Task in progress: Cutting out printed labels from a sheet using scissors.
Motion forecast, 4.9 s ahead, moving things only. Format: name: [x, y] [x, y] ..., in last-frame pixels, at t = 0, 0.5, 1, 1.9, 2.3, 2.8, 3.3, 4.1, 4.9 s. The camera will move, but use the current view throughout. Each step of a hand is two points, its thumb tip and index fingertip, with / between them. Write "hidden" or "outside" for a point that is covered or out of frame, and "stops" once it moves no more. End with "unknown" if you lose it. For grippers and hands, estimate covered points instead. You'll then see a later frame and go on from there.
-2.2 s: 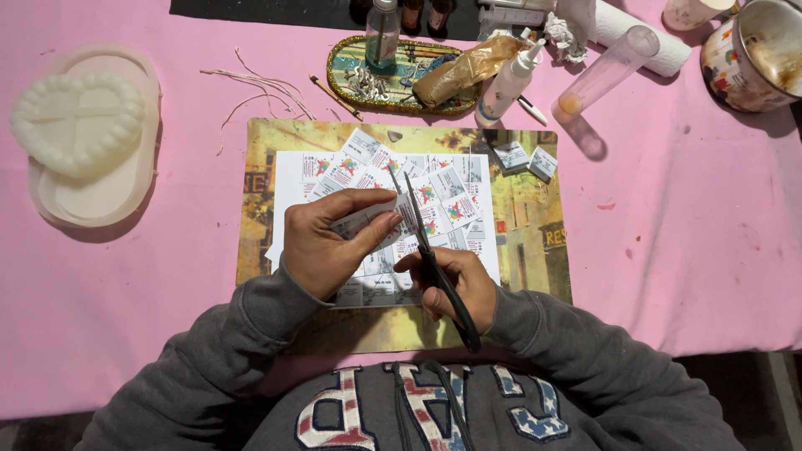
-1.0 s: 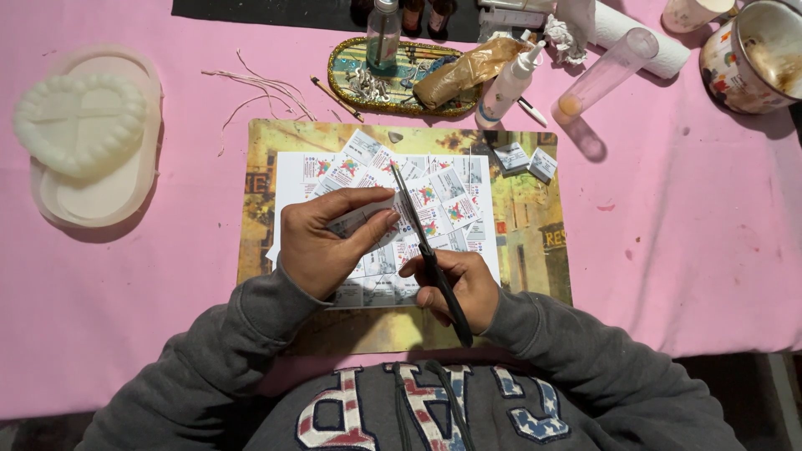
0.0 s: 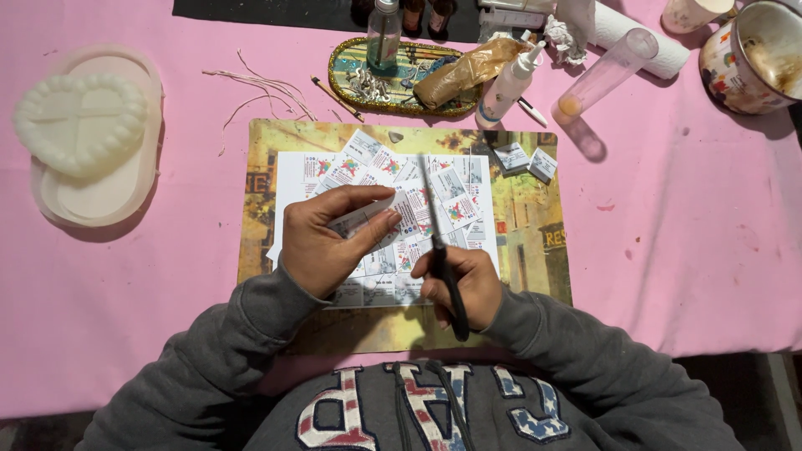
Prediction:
black-handled scissors: [440, 251] [470, 214] [500, 199] [436, 254] stops
single printed paper label: [373, 219] [396, 249] [409, 201] [401, 191] [403, 194] [404, 196] [405, 197] [399, 192] [395, 190]
left hand: [391, 220]/[389, 195] [412, 257]/[408, 190] [409, 224]/[384, 164] [387, 218]/[385, 215] [388, 220]/[386, 216] [390, 221]/[388, 216] [390, 221]/[388, 216] stops
right hand: [423, 287]/[420, 276] [430, 247]/[451, 232] [445, 226]/[466, 215] [441, 298]/[407, 275] [441, 295]/[406, 271] [439, 294]/[405, 270] [437, 292]/[406, 272] [429, 294]/[411, 278] [419, 292]/[415, 277]

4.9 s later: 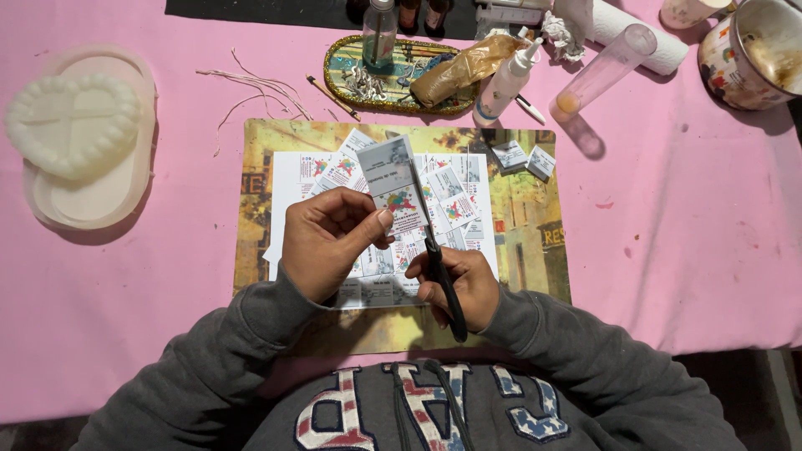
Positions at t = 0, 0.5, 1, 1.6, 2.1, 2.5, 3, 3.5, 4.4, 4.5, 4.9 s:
black-handled scissors: [432, 248] [425, 254] [424, 254] [425, 254] [426, 254] [428, 254] [428, 254] [448, 242] [428, 256] stops
single printed paper label: [393, 188] [382, 202] [383, 204] [387, 209] [390, 214] [393, 217] [392, 217] [378, 216] [372, 214] stops
left hand: [385, 217]/[380, 217] [372, 201]/[370, 216] [374, 201]/[374, 215] [377, 206]/[377, 219] [380, 211]/[380, 222] [383, 214]/[381, 228] [383, 210]/[381, 223] [374, 207]/[369, 192] [381, 212]/[380, 192] [382, 211]/[381, 192] [387, 216]/[384, 197]
right hand: [418, 290]/[414, 276] [413, 298]/[409, 285] [414, 298]/[410, 287] [414, 298]/[411, 288] [414, 295]/[409, 288] [413, 293]/[409, 286] [410, 291]/[410, 288] [459, 282]/[419, 264] [435, 302]/[403, 283] stops

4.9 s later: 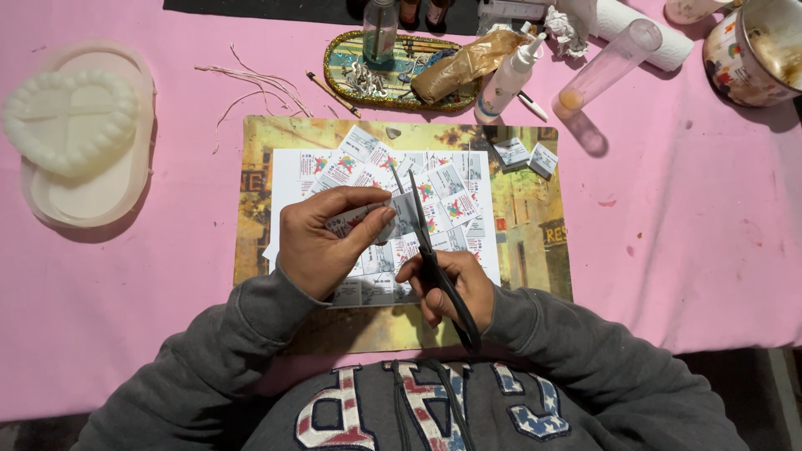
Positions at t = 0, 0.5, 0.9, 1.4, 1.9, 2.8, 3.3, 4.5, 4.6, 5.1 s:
black-handled scissors: [429, 256] [429, 256] [428, 254] [429, 253] [427, 252] [482, 212] [519, 185] [452, 232] [436, 236] [429, 247]
single printed paper label: [373, 220] [373, 222] [373, 222] [373, 222] [373, 221] [404, 236] [438, 205] [406, 229] [402, 234] [379, 223]
left hand: [388, 216]/[384, 197] [387, 216]/[386, 199] [387, 216]/[386, 198] [387, 217]/[386, 200] [386, 217]/[385, 200] [414, 241]/[412, 224] [396, 229]/[402, 213] [394, 219]/[391, 215] [396, 218]/[395, 215] [385, 216]/[386, 205]
right hand: [435, 299]/[402, 281] [433, 296]/[402, 281] [429, 294]/[404, 282] [427, 297]/[407, 283] [416, 294]/[411, 284] [435, 245]/[456, 230] [465, 210]/[482, 201] [420, 262]/[435, 244] [412, 279]/[419, 256] [440, 298]/[405, 266]

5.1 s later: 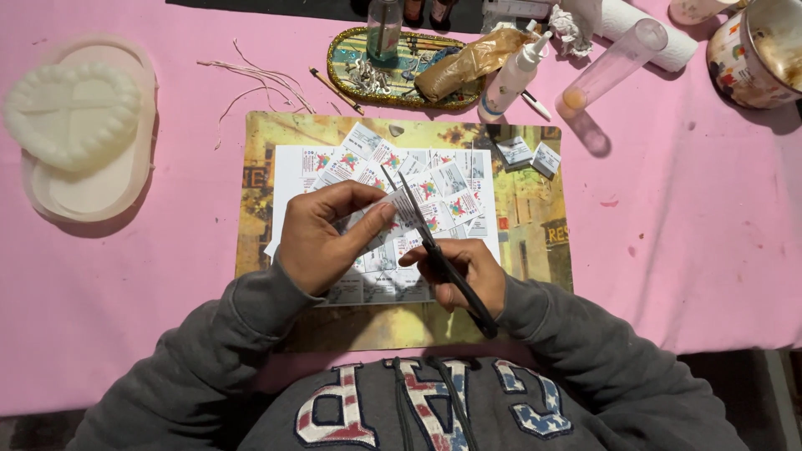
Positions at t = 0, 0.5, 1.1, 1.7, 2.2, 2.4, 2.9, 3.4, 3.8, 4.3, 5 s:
black-handled scissors: [430, 246] [431, 247] [429, 247] [431, 246] [429, 246] [427, 245] [435, 246] [427, 246] [427, 246] [452, 209] [439, 247]
single printed paper label: [380, 222] [380, 227] [380, 227] [380, 228] [381, 230] [381, 230] [383, 225] [382, 230] [382, 229] [386, 210] [431, 197]
left hand: [386, 214]/[388, 203] [389, 220]/[390, 210] [389, 218]/[390, 209] [389, 218]/[388, 211] [390, 220]/[389, 213] [390, 219]/[389, 214] [389, 220]/[388, 214] [389, 220]/[388, 215] [387, 219]/[388, 216] [385, 205]/[385, 201] [424, 181]/[422, 189]
right hand: [441, 296]/[406, 265] [439, 296]/[407, 265] [433, 298]/[406, 269] [433, 294]/[406, 268] [428, 297]/[407, 271] [427, 294]/[407, 270] [433, 287]/[413, 271] [423, 295]/[411, 274] [420, 292]/[412, 274] [428, 245]/[442, 209] [434, 212]/[451, 182]

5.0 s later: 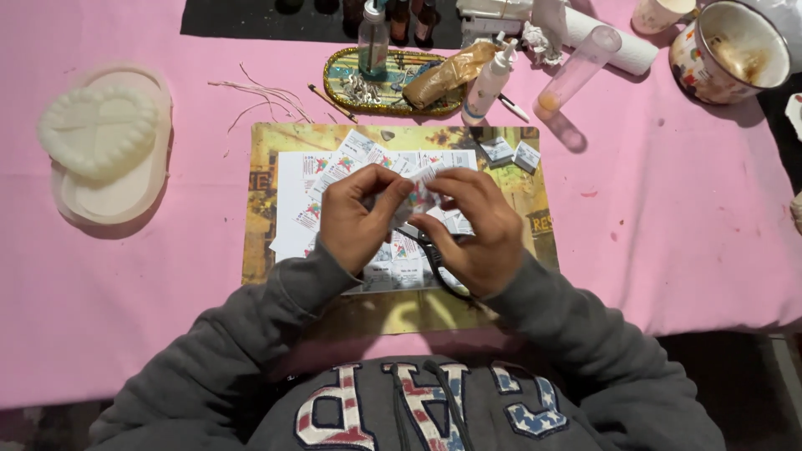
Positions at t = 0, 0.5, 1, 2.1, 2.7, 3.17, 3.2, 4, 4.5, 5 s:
single printed paper label: [415, 200] [404, 206] [404, 214] [403, 222] [402, 228] [409, 228] [409, 228] [413, 234] [411, 238] [397, 222]
left hand: [407, 185]/[406, 193] [386, 209]/[410, 195] [398, 225]/[402, 230] [404, 232]/[402, 213] [401, 235]/[401, 223] [399, 232]/[403, 217] [398, 232]/[403, 217] [401, 235]/[401, 225] [398, 235]/[397, 232] [385, 213]/[385, 214]
right hand: [418, 216]/[432, 185] [438, 201]/[441, 187] [435, 206]/[422, 190] [421, 225]/[420, 207] [420, 226]/[418, 217] [424, 220]/[421, 202] [424, 220]/[421, 202] [420, 225]/[420, 220] stops

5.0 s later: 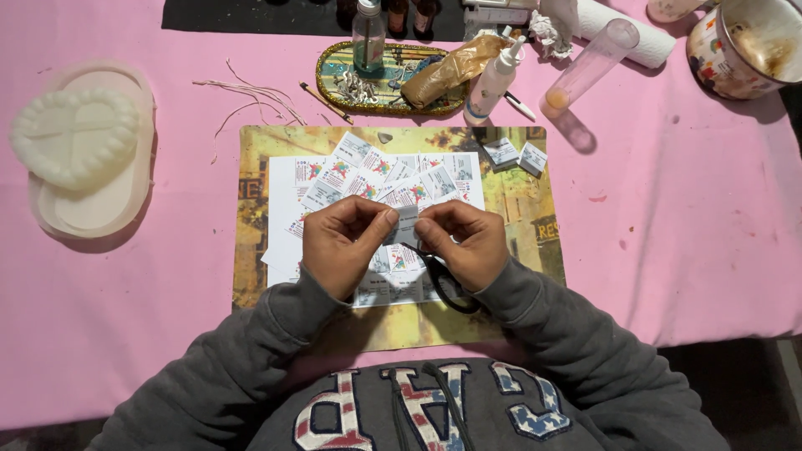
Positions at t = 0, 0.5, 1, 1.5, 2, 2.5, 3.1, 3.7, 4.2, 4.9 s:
single printed paper label: [403, 225] [414, 214] [412, 221] [414, 238] [398, 227] [412, 247] [539, 198] hidden hidden hidden
paper piece with two printed labels: [437, 189] [437, 189] [437, 189] [437, 189] [437, 189] [437, 189] [437, 189] [437, 189] [436, 188] [414, 193]
left hand: [391, 217]/[392, 218] [398, 227]/[405, 212] [395, 223]/[397, 219] [408, 238]/[409, 228] [379, 217]/[381, 218] [403, 241]/[402, 237] [369, 193]/[369, 193] [376, 192]/[375, 194] [373, 185]/[371, 189] [387, 211]/[387, 205]
right hand: [425, 226]/[421, 222] [431, 211]/[425, 215] [430, 211]/[431, 195] [426, 230]/[427, 226] [461, 195]/[459, 193] [422, 239]/[425, 239] [547, 185]/[553, 191] [450, 216]/[429, 162] [452, 217]/[437, 168] [466, 176]/[471, 144]

